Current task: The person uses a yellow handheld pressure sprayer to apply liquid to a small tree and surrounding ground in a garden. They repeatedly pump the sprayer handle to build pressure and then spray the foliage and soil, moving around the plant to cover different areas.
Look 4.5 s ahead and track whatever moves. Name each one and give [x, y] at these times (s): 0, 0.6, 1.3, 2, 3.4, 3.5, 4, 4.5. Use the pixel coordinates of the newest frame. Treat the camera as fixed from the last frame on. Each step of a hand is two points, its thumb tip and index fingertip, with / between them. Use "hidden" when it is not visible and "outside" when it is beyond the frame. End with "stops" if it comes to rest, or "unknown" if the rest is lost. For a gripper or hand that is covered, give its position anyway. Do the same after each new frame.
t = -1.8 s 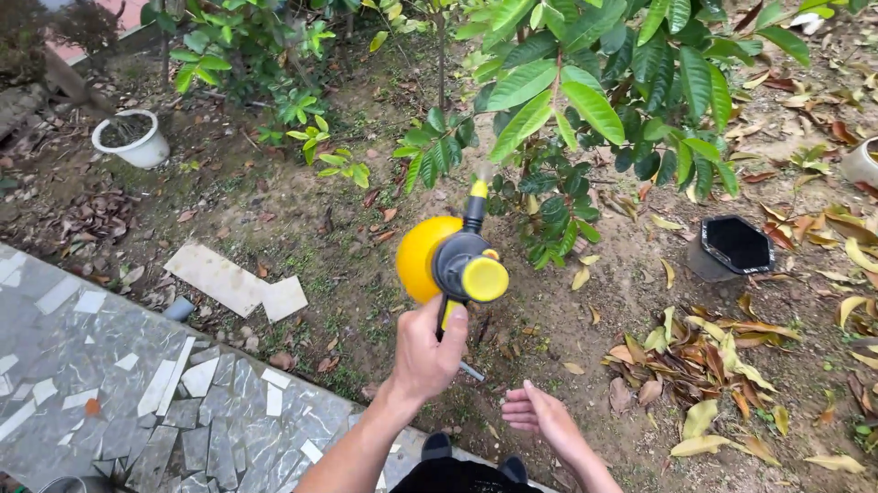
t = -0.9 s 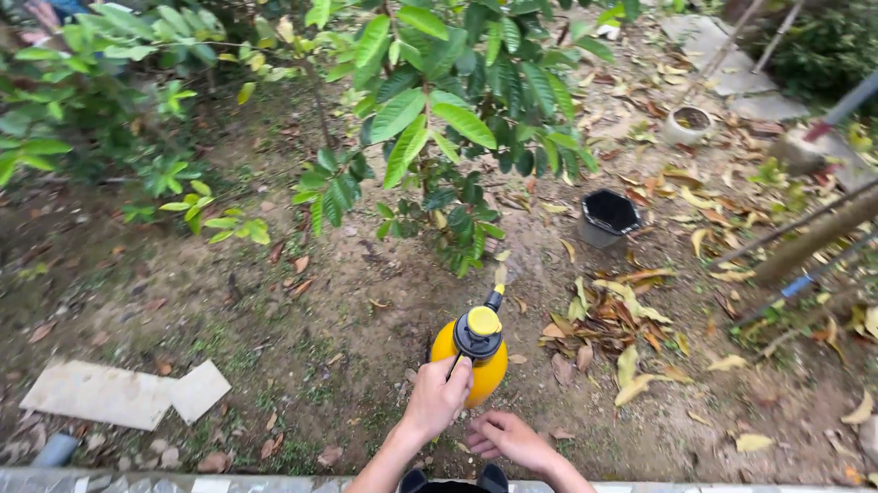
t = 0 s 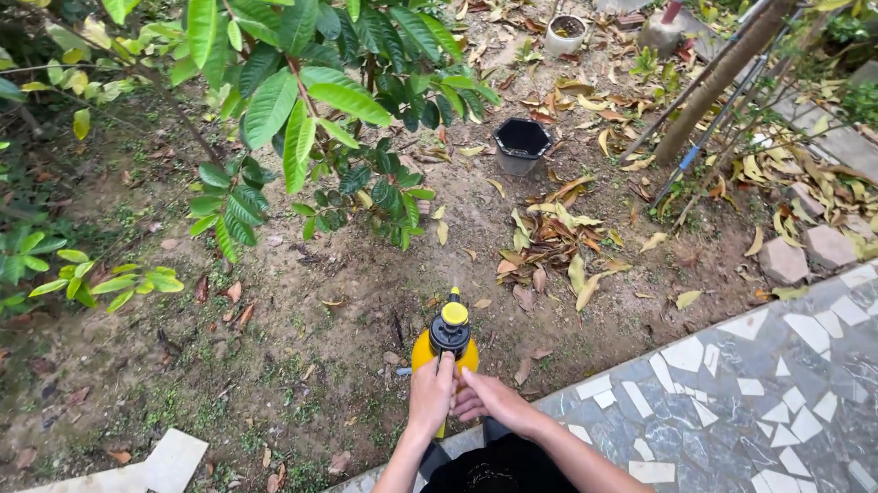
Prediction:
yellow handheld pressure sprayer: [447, 351] [505, 337] [612, 341] [540, 293] [467, 363] [467, 366] [478, 357] [475, 348]
left hand: [447, 353]/[456, 381] [546, 367]/[525, 359] [525, 340]/[524, 355] [528, 331]/[527, 341] [435, 303]/[427, 323] [445, 309]/[437, 327] [458, 318]/[445, 336] [444, 295]/[436, 323]
right hand: [463, 368]/[445, 392] [525, 332]/[493, 334] [614, 331]/[606, 348] [542, 292]/[544, 311] [463, 391]/[468, 398] [466, 393]/[473, 399] [481, 386]/[484, 392] [476, 379]/[485, 383]

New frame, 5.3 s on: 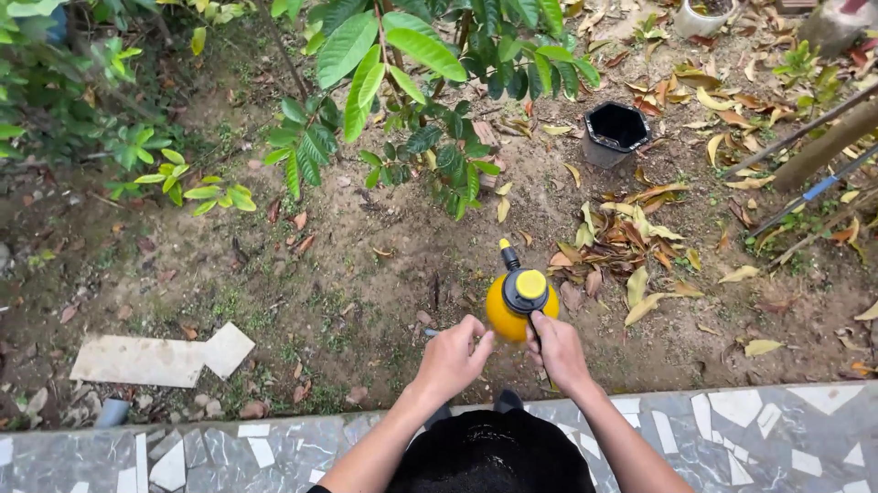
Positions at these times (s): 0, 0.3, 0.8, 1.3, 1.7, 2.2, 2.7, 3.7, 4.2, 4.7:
yellow handheld pressure sprayer: [521, 301] [500, 301] [428, 312] [375, 315] [387, 303] [399, 295] [321, 301] [267, 346] [290, 355] [234, 386]
left hand: [493, 339]/[481, 339] [470, 347]/[462, 356] [413, 373]/[408, 384] [365, 391]/[362, 404] [374, 370]/[371, 385] [384, 358]/[380, 371] [295, 362]/[296, 377] [246, 400]/[245, 411] [293, 360]/[323, 384] [233, 369]/[244, 393]
right hand: [538, 313]/[531, 341] [523, 311]/[515, 338] [447, 313]/[445, 341] [395, 309]/[398, 335] [404, 299]/[408, 324] [411, 290]/[418, 312] [331, 293]/[336, 319] [277, 341]/[282, 364] [283, 358]/[291, 380] [236, 396]/[254, 412]

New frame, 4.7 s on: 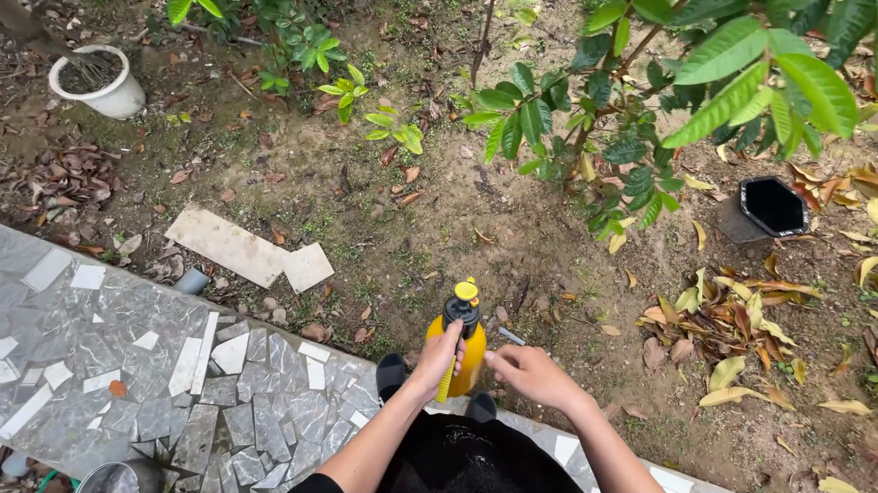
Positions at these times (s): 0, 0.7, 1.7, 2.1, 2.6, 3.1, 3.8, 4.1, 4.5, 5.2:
yellow handheld pressure sprayer: [457, 338] [302, 234] [333, 226] [316, 210] [237, 166] [167, 73] outside outside outside outside
left hand: [460, 321]/[466, 349] [305, 234]/[308, 255] [323, 230]/[335, 254] [299, 213]/[316, 235] [224, 168]/[237, 192] [164, 63]/[170, 88] outside outside outside outside
right hand: [487, 357]/[489, 377] [367, 302]/[377, 314] [441, 344]/[447, 354] [431, 337]/[438, 346] [356, 291]/[368, 305] [295, 275]/[307, 289] [336, 279]/[345, 294] [349, 284]/[359, 300] [350, 285]/[358, 300] [331, 282]/[343, 299]

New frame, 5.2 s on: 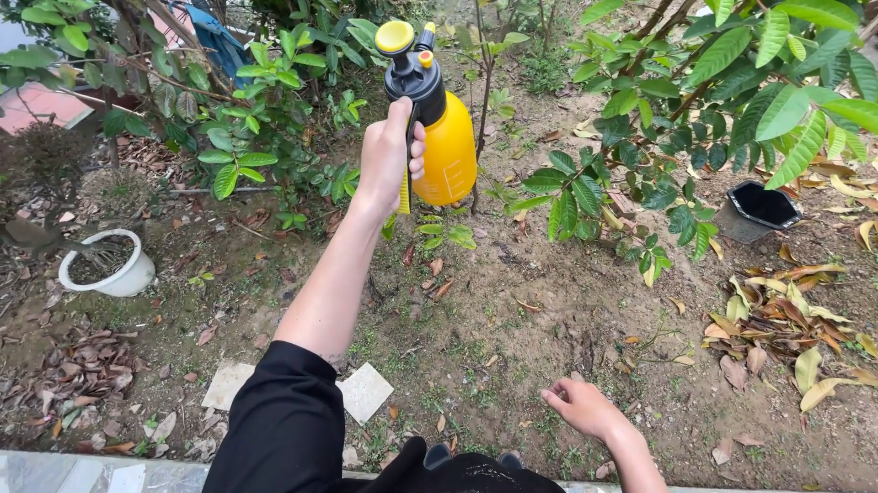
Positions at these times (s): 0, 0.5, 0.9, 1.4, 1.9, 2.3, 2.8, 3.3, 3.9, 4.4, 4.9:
yellow handheld pressure sprayer: [431, 133] [374, 140] [354, 159] [370, 183] [402, 230] [411, 282] [406, 314] [371, 287] [350, 288] [358, 292] [392, 298]
left hand: [406, 101]/[421, 137] [350, 109]/[367, 138] [333, 131]/[346, 157] [352, 158]/[362, 182] [384, 213]/[395, 233] [403, 268]/[409, 285] [401, 299]/[408, 314] [361, 281]/[375, 301] [345, 287]/[360, 304] [357, 291]/[370, 309] [388, 293]/[399, 314]
right hand: [539, 395]/[549, 410] [528, 391]/[538, 401] [518, 392]/[528, 401] [522, 398]/[530, 407] [526, 401]/[534, 408] [524, 395]/[536, 407] [517, 389]/[527, 400] [513, 392]/[524, 403] [507, 392]/[515, 396] stops

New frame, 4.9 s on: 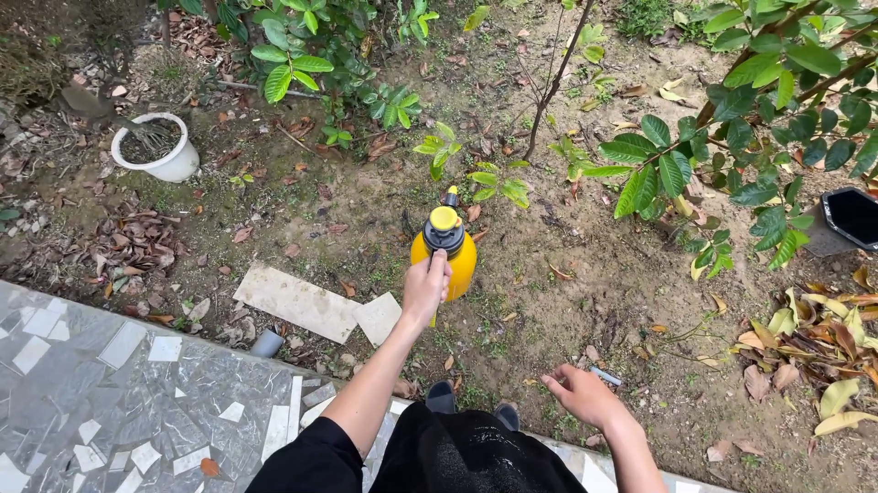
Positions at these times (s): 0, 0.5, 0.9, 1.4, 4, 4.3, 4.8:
yellow handheld pressure sprayer: [444, 257] [485, 272] [519, 286] [535, 285] [560, 288] [514, 261] [476, 210]
left hand: [442, 252]/[449, 276] [483, 271]/[485, 297] [517, 282]/[515, 311] [529, 290]/[525, 315] [532, 291]/[539, 321] [499, 264]/[503, 291] [472, 212]/[478, 242]
right hand: [542, 380]/[548, 388] [542, 384]/[549, 391] [550, 384]/[556, 393] [571, 346]/[578, 333] [431, 436]/[409, 416] [496, 366]/[511, 368] [550, 360]/[560, 379]

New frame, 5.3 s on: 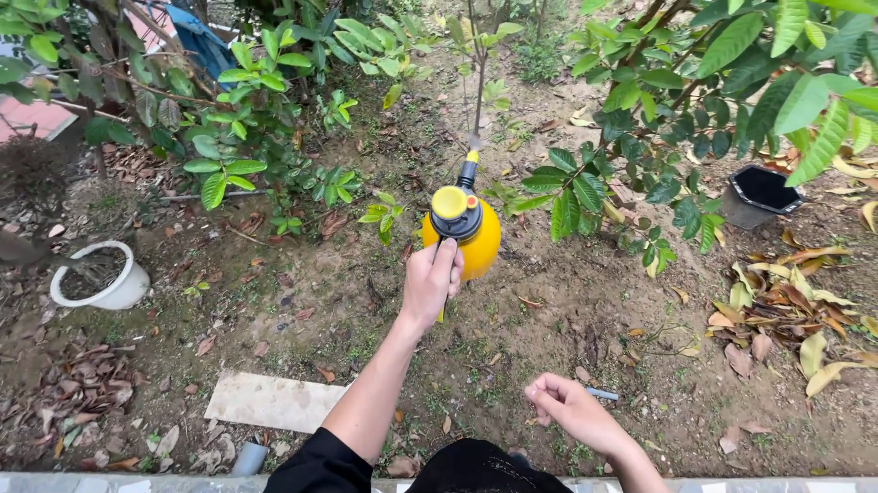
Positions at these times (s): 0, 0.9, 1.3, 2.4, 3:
yellow handheld pressure sprayer: [461, 234] [483, 317] [420, 332] [395, 379] [469, 387]
left hand: [452, 241]/[460, 268] [479, 307]/[483, 334] [421, 326]/[425, 353] [395, 369]/[410, 389] [463, 375]/[480, 396]
right hand: [528, 391]/[539, 409] [533, 397]/[538, 411] [487, 388]/[483, 388] [457, 414]/[451, 426] [527, 413]/[518, 426]

